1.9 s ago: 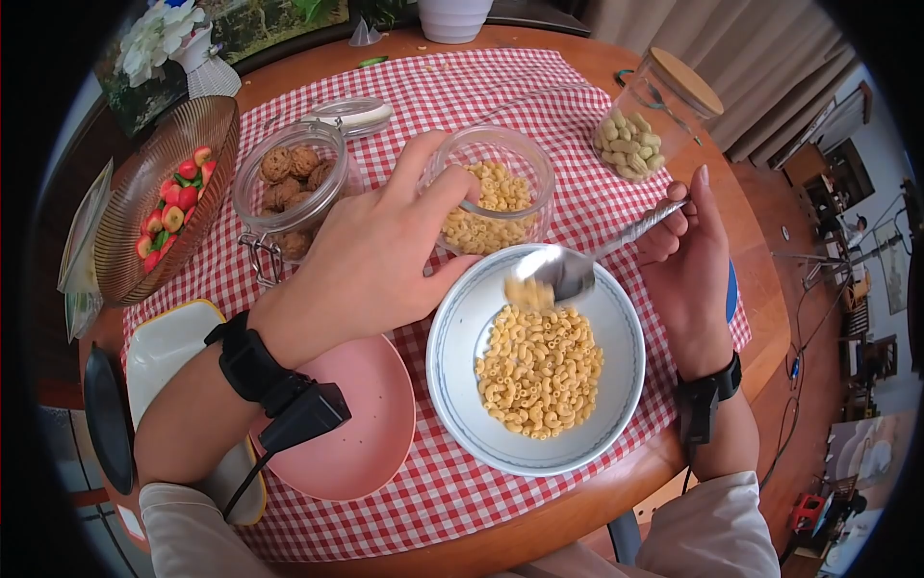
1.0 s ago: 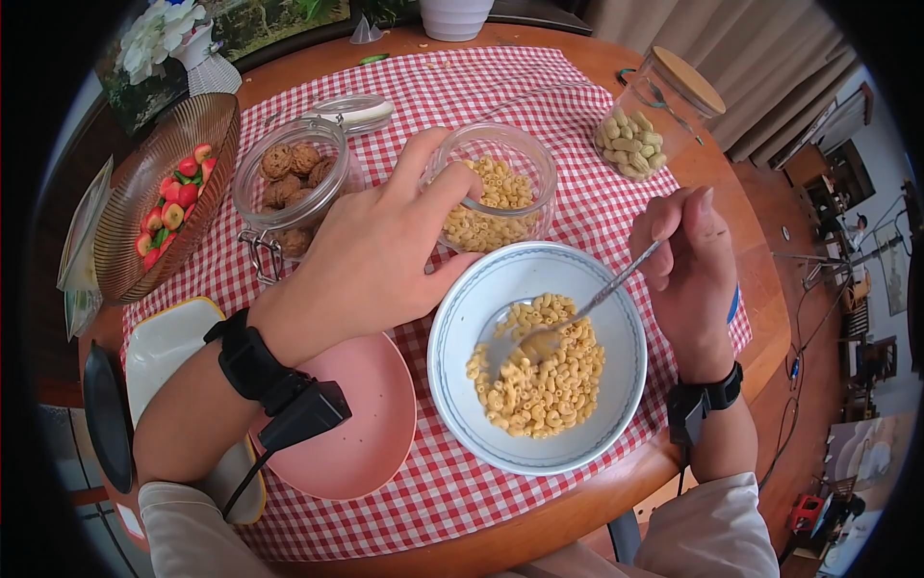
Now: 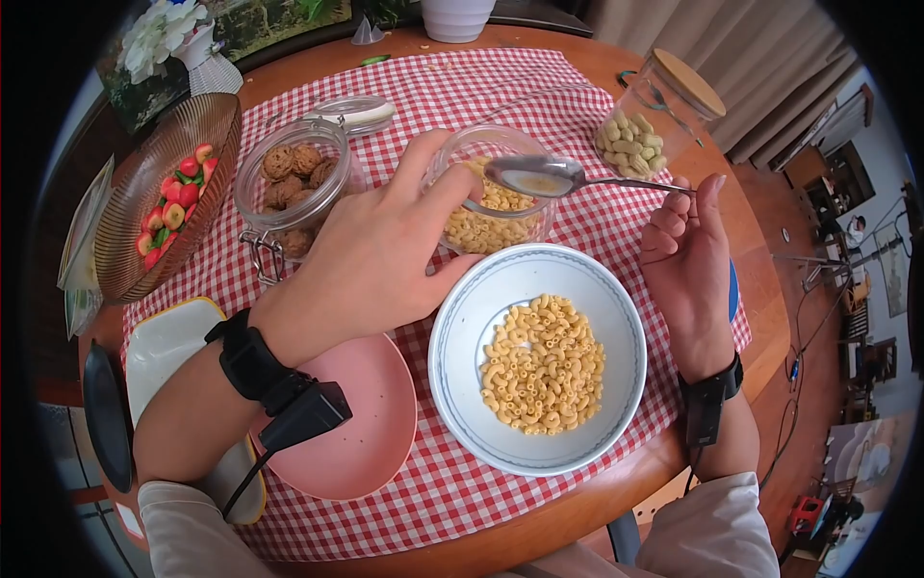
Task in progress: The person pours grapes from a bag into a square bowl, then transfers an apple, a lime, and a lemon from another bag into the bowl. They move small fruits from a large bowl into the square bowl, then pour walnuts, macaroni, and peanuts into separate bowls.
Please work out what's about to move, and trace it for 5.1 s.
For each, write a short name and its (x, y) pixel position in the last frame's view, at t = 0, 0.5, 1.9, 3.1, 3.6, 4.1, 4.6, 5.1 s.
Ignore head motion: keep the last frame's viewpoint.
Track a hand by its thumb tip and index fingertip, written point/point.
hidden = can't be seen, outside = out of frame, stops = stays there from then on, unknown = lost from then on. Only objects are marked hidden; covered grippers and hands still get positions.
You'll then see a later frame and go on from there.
metal spoon: (589, 182) (584, 248) (595, 225) (604, 298) (609, 255) (594, 316) (619, 283) (588, 262)
right hand: (715, 177)/(682, 182) (739, 191)/(696, 201) (718, 177)/(683, 183) (698, 171)/(673, 203) (727, 176)/(698, 190) (710, 182)/(663, 225) (700, 173)/(677, 200) (737, 177)/(694, 196)

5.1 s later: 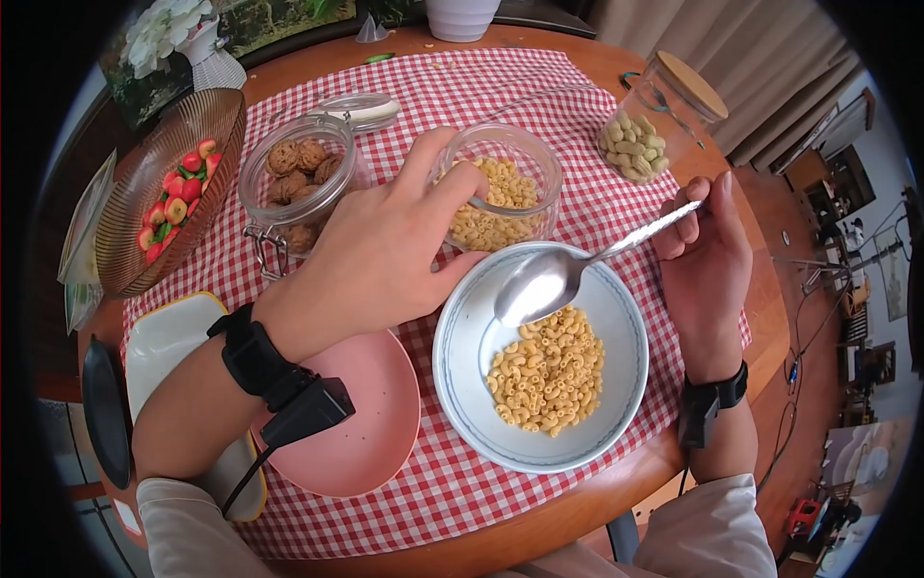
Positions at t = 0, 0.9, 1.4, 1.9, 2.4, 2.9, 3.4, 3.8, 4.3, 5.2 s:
metal spoon: (592, 260) (618, 267) (597, 326) (558, 337) (558, 337) (598, 332) (578, 324) (590, 284) (610, 201) (580, 311)
right hand: (739, 179)/(696, 196) (698, 174)/(673, 193) (677, 174)/(623, 201) (581, 254)/(580, 239) (640, 195)/(610, 204) (673, 189)/(642, 229) (683, 188)/(648, 251) (710, 171)/(676, 215) (711, 173)/(683, 186) (693, 184)/(647, 229)

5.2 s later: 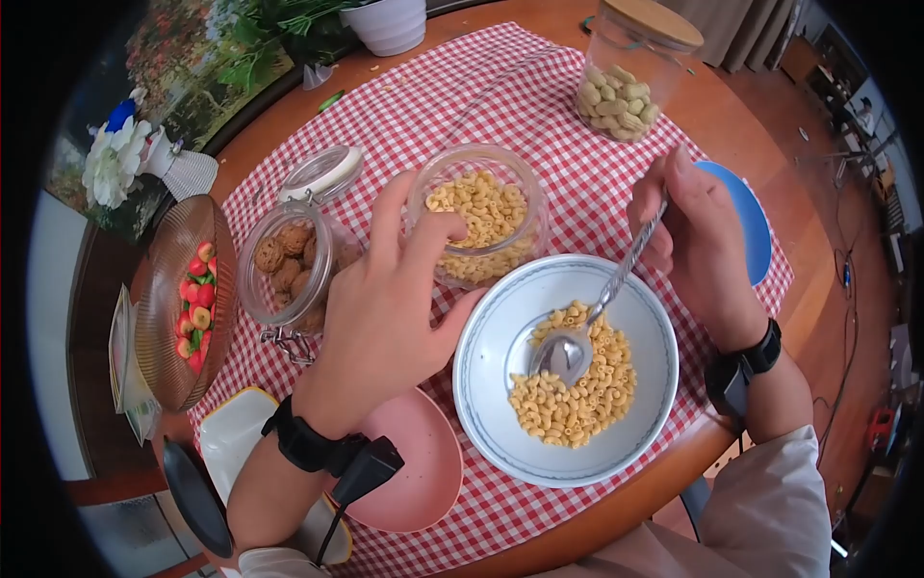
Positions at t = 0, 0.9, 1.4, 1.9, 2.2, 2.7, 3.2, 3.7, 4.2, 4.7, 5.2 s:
metal spoon: (595, 314) (614, 257) (594, 323) (599, 331) (567, 256) (570, 235) (589, 271) (586, 331) (582, 312) (546, 218) (590, 348)
right hand: (681, 150)/(641, 216) (722, 121)/(687, 150) (682, 142)/(652, 218) (643, 153)/(636, 221) (667, 146)/(642, 176) (688, 134)/(648, 156) (725, 141)/(673, 176) (641, 166)/(625, 233) (646, 159)/(630, 199) (684, 140)/(641, 166) (689, 163)/(639, 236)

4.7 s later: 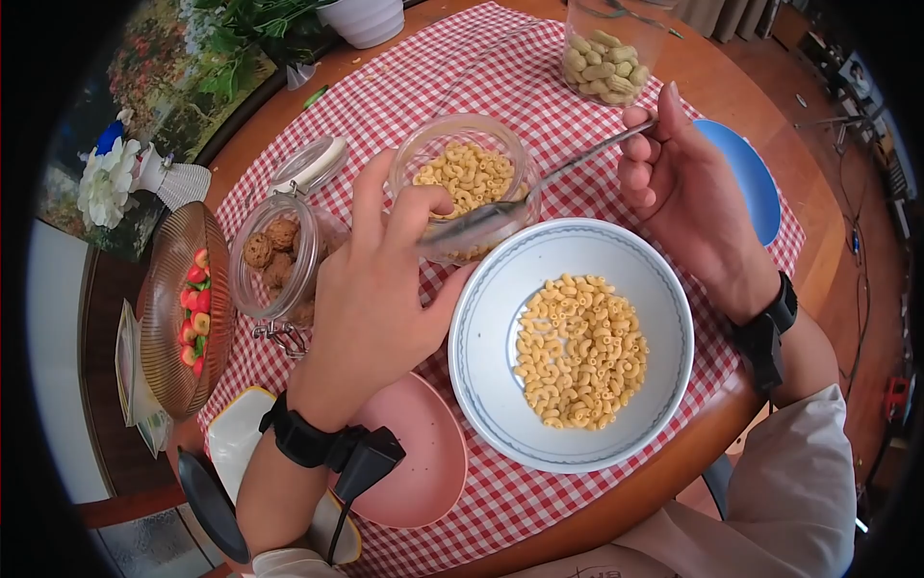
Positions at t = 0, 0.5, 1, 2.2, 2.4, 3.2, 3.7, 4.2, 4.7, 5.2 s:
metal spoon: (537, 186) (596, 320) (577, 237) (577, 184) (579, 178) (598, 313) (547, 171) (588, 224) (614, 288) (569, 179)
right hand: (674, 91)/(630, 120) (679, 106)/(634, 190) (694, 85)/(645, 134) (697, 79)/(663, 105) (707, 86)/(664, 102) (639, 108)/(625, 183) (680, 93)/(638, 112) (734, 86)/(674, 120) (670, 94)/(647, 166) (692, 80)/(660, 108)

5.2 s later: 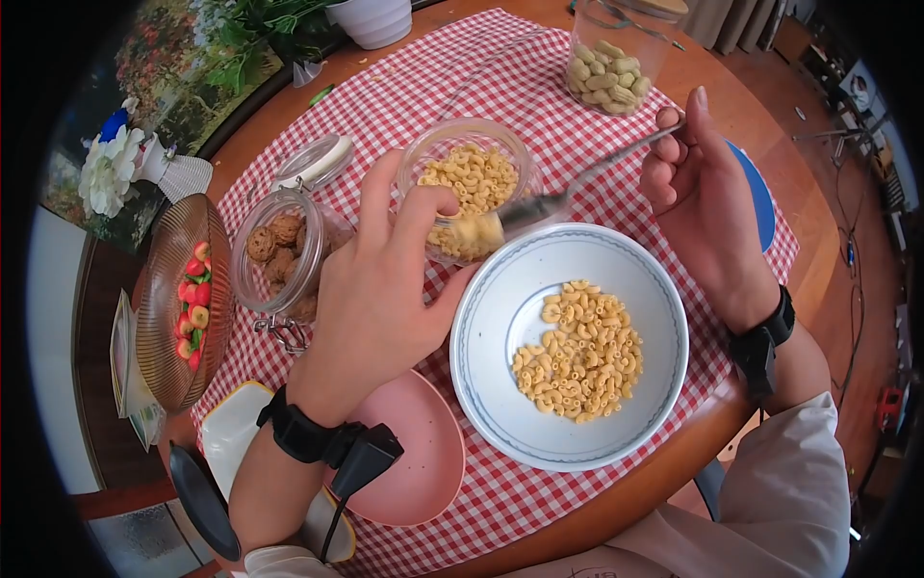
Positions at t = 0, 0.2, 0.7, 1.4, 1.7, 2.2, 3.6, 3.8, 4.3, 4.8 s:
metal spoon: (572, 185) (569, 186) (597, 319) (552, 168) (609, 240) (604, 303) (613, 318) (608, 288) (586, 226) (620, 294)
right hand: (694, 93)/(662, 119) (702, 94)/(661, 114) (673, 124)/(646, 207) (696, 85)/(659, 110) (706, 86)/(671, 125) (655, 114)/(640, 187) (630, 125)/(630, 193) (645, 117)/(637, 168) (704, 91)/(664, 126) (669, 101)/(653, 181)

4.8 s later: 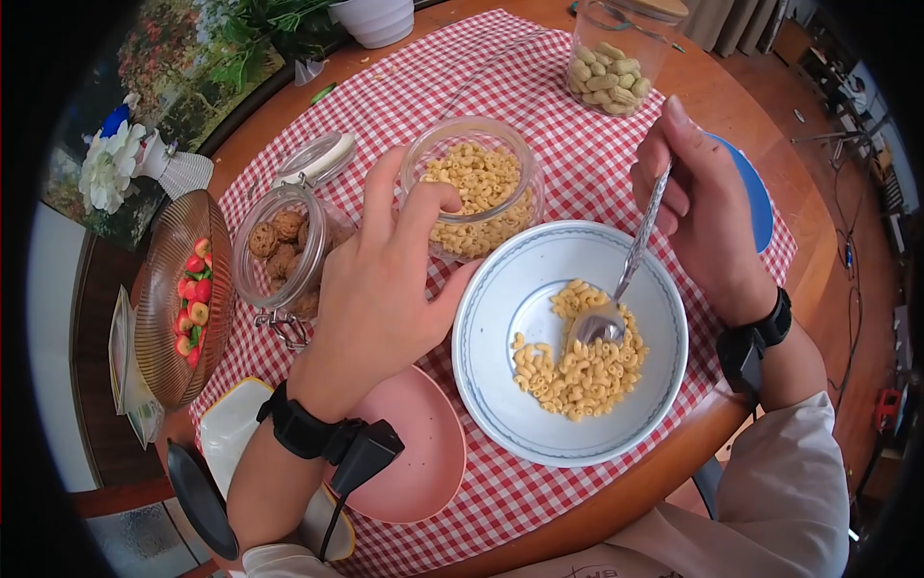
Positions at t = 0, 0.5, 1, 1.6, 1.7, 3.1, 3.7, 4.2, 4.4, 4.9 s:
metal spoon: (621, 290) (626, 248) (601, 211) (622, 282) (625, 290) (607, 250) (581, 247) (621, 304) (626, 283) (589, 236)
right hand: (669, 101)/(654, 180) (697, 89)/(675, 133) (718, 91)/(675, 118) (660, 104)/(650, 164) (654, 108)/(648, 163) (664, 104)/(647, 141) (689, 98)/(650, 153) (655, 116)/(644, 184) (659, 111)/(647, 158) (701, 97)/(667, 134)

